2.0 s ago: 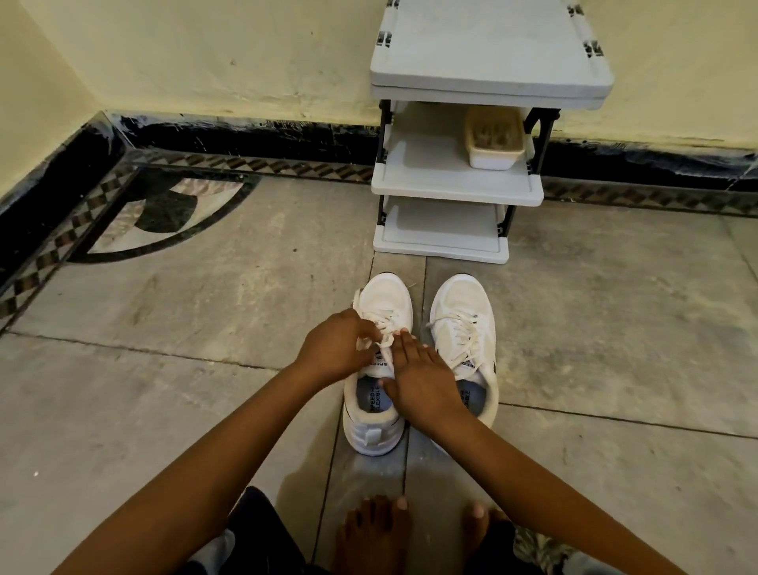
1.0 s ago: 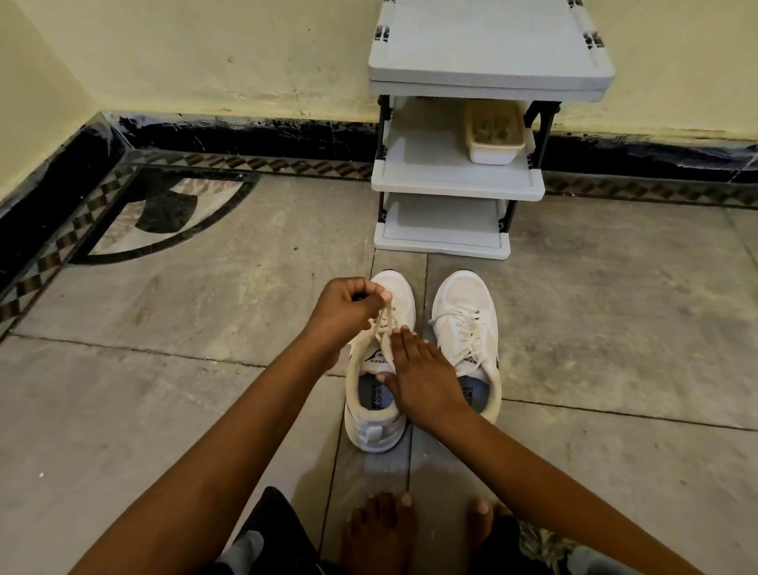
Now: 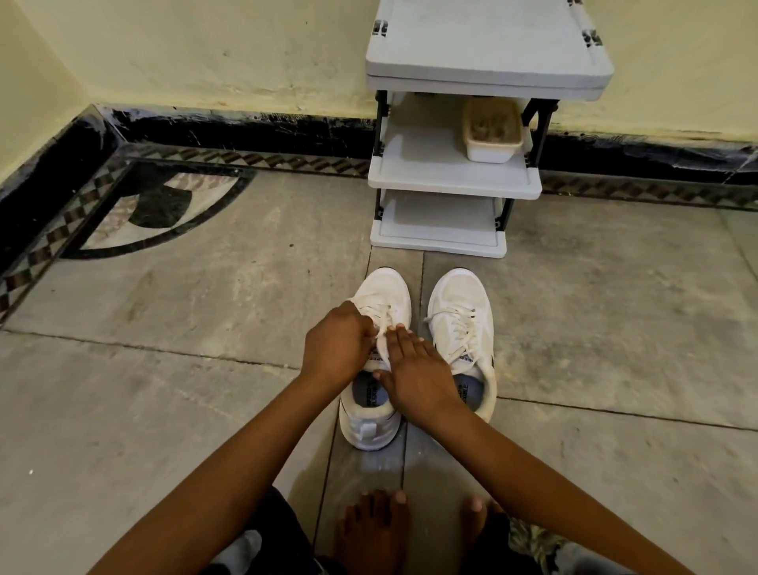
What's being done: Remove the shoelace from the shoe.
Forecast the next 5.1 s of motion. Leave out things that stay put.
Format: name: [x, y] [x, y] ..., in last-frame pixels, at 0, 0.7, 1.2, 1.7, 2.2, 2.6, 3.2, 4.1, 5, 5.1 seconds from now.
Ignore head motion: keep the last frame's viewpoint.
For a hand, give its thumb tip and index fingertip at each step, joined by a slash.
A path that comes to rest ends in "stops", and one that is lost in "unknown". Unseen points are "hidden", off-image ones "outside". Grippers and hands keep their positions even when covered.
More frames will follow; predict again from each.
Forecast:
white shoelace: [379, 318] [377, 320] [378, 321] [383, 321] [392, 312] [373, 320] [368, 315] [359, 313] [368, 320] [365, 316]
left hand: [373, 331]/[373, 325] [369, 340]/[359, 312] [367, 343]/[355, 320] [370, 335]/[372, 322] [388, 304]/[391, 312] [365, 336]/[361, 306] [354, 340]/[351, 347] [360, 339]/[350, 338] [363, 343]/[371, 335] [367, 346]/[370, 339]
right hand: [373, 364]/[387, 319] [372, 363]/[386, 318] [372, 363]/[386, 318] [373, 363]/[386, 320] [374, 362]/[387, 318] [373, 365]/[390, 322] [386, 339]/[373, 328] [360, 325]/[360, 321] [372, 339]/[376, 325] [371, 329]/[374, 324]

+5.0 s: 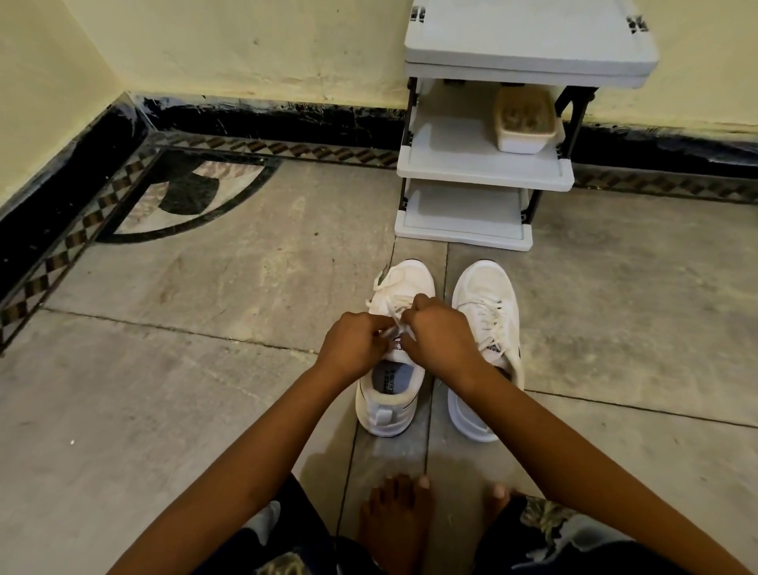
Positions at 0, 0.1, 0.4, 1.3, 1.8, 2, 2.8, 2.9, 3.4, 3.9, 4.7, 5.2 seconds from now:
white shoelace: [396, 308] [392, 304] [399, 298] [394, 308] [376, 268] [396, 289] [399, 299] [403, 303] [406, 305] [407, 302] [409, 300] [401, 294]
left hand: [390, 330]/[397, 323] [393, 334]/[395, 328] [398, 336]/[395, 333] [397, 335]/[393, 335] [399, 338]/[401, 328] [398, 338]/[398, 328] [385, 326]/[395, 306] [389, 327]/[393, 310] [404, 322]/[400, 317] [404, 308]/[408, 295] [395, 319]/[395, 311] [412, 277]/[413, 276]
right hand: [400, 327]/[403, 314] [398, 317]/[401, 313] [393, 282]/[393, 283] [395, 333]/[399, 312] [386, 230]/[398, 241] [410, 273]/[420, 257] [397, 354]/[403, 304] [391, 356]/[405, 306] [390, 350]/[416, 306] stops

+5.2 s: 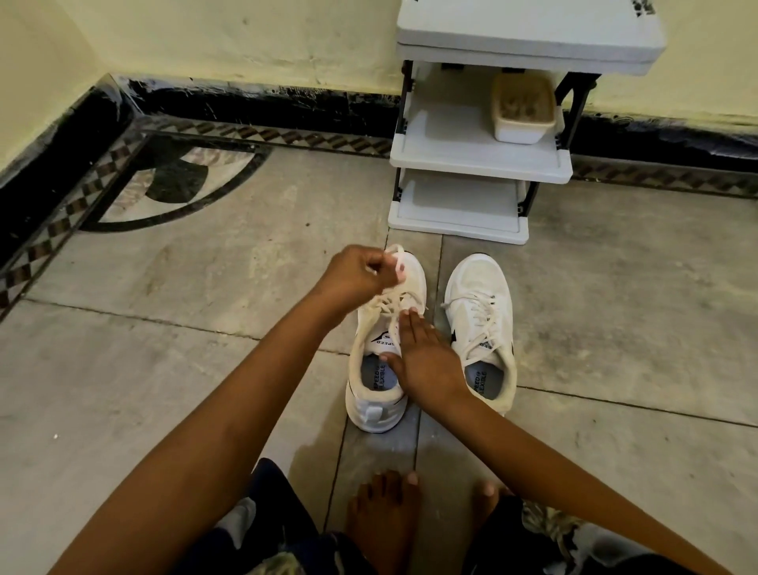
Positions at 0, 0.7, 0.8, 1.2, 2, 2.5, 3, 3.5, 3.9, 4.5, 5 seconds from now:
white shoelace: [392, 288] [403, 300] [403, 297] [402, 295] [392, 306] [397, 304] [390, 285] [388, 299] [384, 296] [382, 299] [377, 302]
left hand: [403, 272]/[404, 270] [398, 300]/[403, 292] [387, 314]/[393, 304] [401, 278]/[405, 280] [368, 320]/[374, 304] [386, 314]/[383, 306] [389, 250]/[393, 253] [367, 339]/[370, 310] [375, 326]/[369, 316] [372, 328]/[364, 327] [372, 326]/[366, 329]
right hand: [381, 347]/[403, 302] [380, 347]/[401, 305] [380, 346]/[400, 306] [383, 345]/[402, 302] [380, 347]/[400, 303] [381, 345]/[398, 302] [379, 346]/[399, 302] [385, 349]/[412, 325] [376, 318]/[386, 303] [382, 316]/[387, 315] [366, 297]/[366, 302]

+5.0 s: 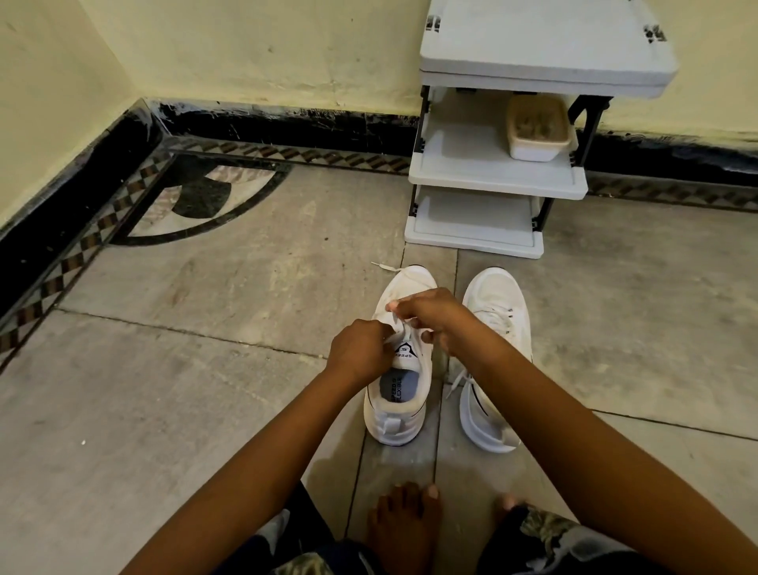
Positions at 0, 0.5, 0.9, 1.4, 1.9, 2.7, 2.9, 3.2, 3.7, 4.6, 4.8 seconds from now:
white shoelace: [398, 314] [396, 308] [396, 314] [397, 297] [402, 310] [401, 309] [398, 306] [406, 278] [405, 308] [412, 302] [424, 300]
left hand: [392, 337]/[385, 341] [395, 334]/[382, 343] [395, 336]/[384, 339] [396, 337]/[387, 340] [380, 336]/[373, 344] [386, 337]/[398, 319] [388, 339]/[400, 320] [391, 342]/[397, 324] [386, 327]/[394, 308] [397, 318]/[392, 314] [429, 301]/[427, 305]
right hand: [387, 309]/[387, 313] [380, 302]/[383, 306] [397, 331]/[410, 318] [390, 280]/[387, 292] [409, 331]/[413, 324] [402, 336]/[404, 328] [410, 316]/[411, 321] [411, 260]/[414, 259] [409, 349]/[417, 314] [399, 361]/[426, 316] [398, 361]/[424, 318]

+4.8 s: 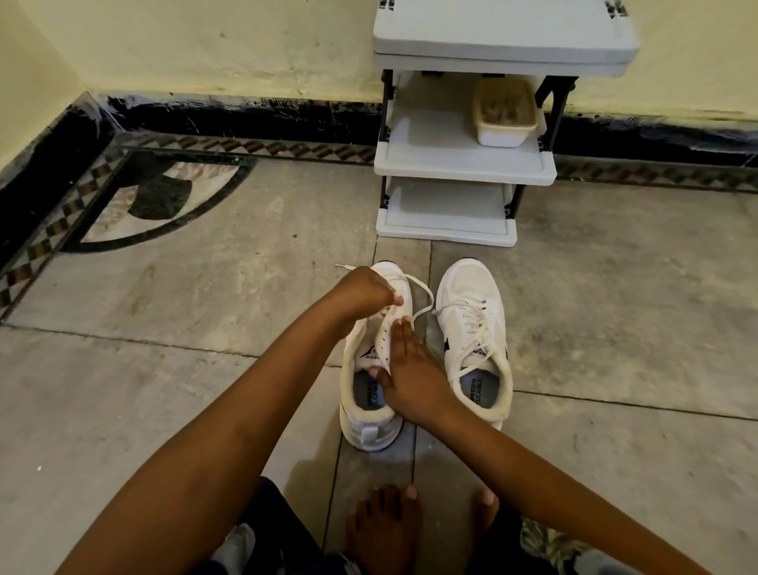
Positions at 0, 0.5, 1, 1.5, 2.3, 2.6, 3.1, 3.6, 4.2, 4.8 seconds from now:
white shoelace: [394, 296] [388, 299] [388, 299] [391, 286] [387, 295] [388, 295] [385, 301] [385, 296] [379, 304] [383, 299]
left hand: [399, 298]/[398, 301] [371, 310]/[366, 307] [377, 322]/[379, 311] [390, 277]/[390, 272] [373, 306]/[375, 305] [375, 309]/[373, 317] [379, 321]/[374, 314] [386, 300]/[383, 292] [361, 318]/[365, 299] [385, 287]/[381, 292]

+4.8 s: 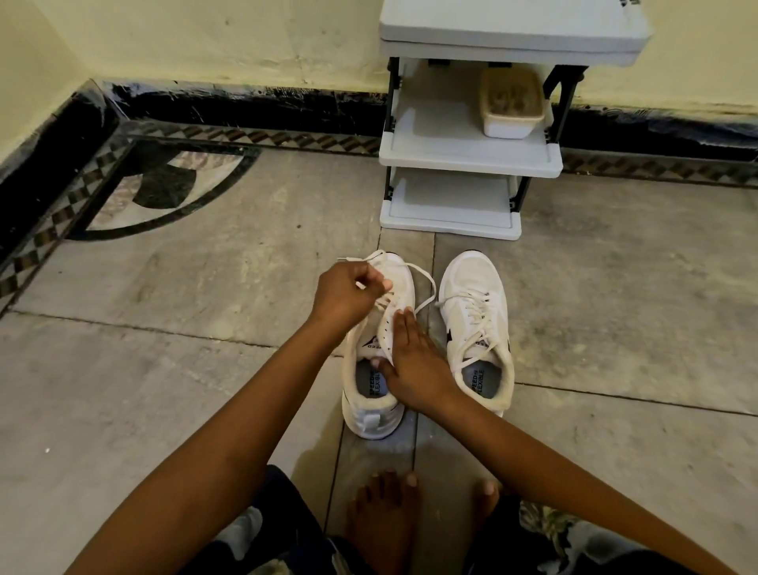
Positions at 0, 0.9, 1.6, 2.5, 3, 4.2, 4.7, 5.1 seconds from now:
white shoelace: [386, 289] [366, 276] [368, 283] [369, 285] [368, 287] [373, 263] [370, 283] [376, 296]
left hand: [388, 277]/[385, 283] [356, 324]/[354, 331] [357, 326]/[362, 319] [360, 328]/[364, 322] [361, 330]/[366, 318] [375, 336]/[376, 326] stops
right hand: [373, 353]/[399, 304] [392, 331]/[386, 299] [384, 313]/[385, 299] [389, 299]/[393, 300] [379, 324]/[384, 309] [380, 242]/[379, 248] [373, 284]/[378, 291] [380, 318]/[386, 308]

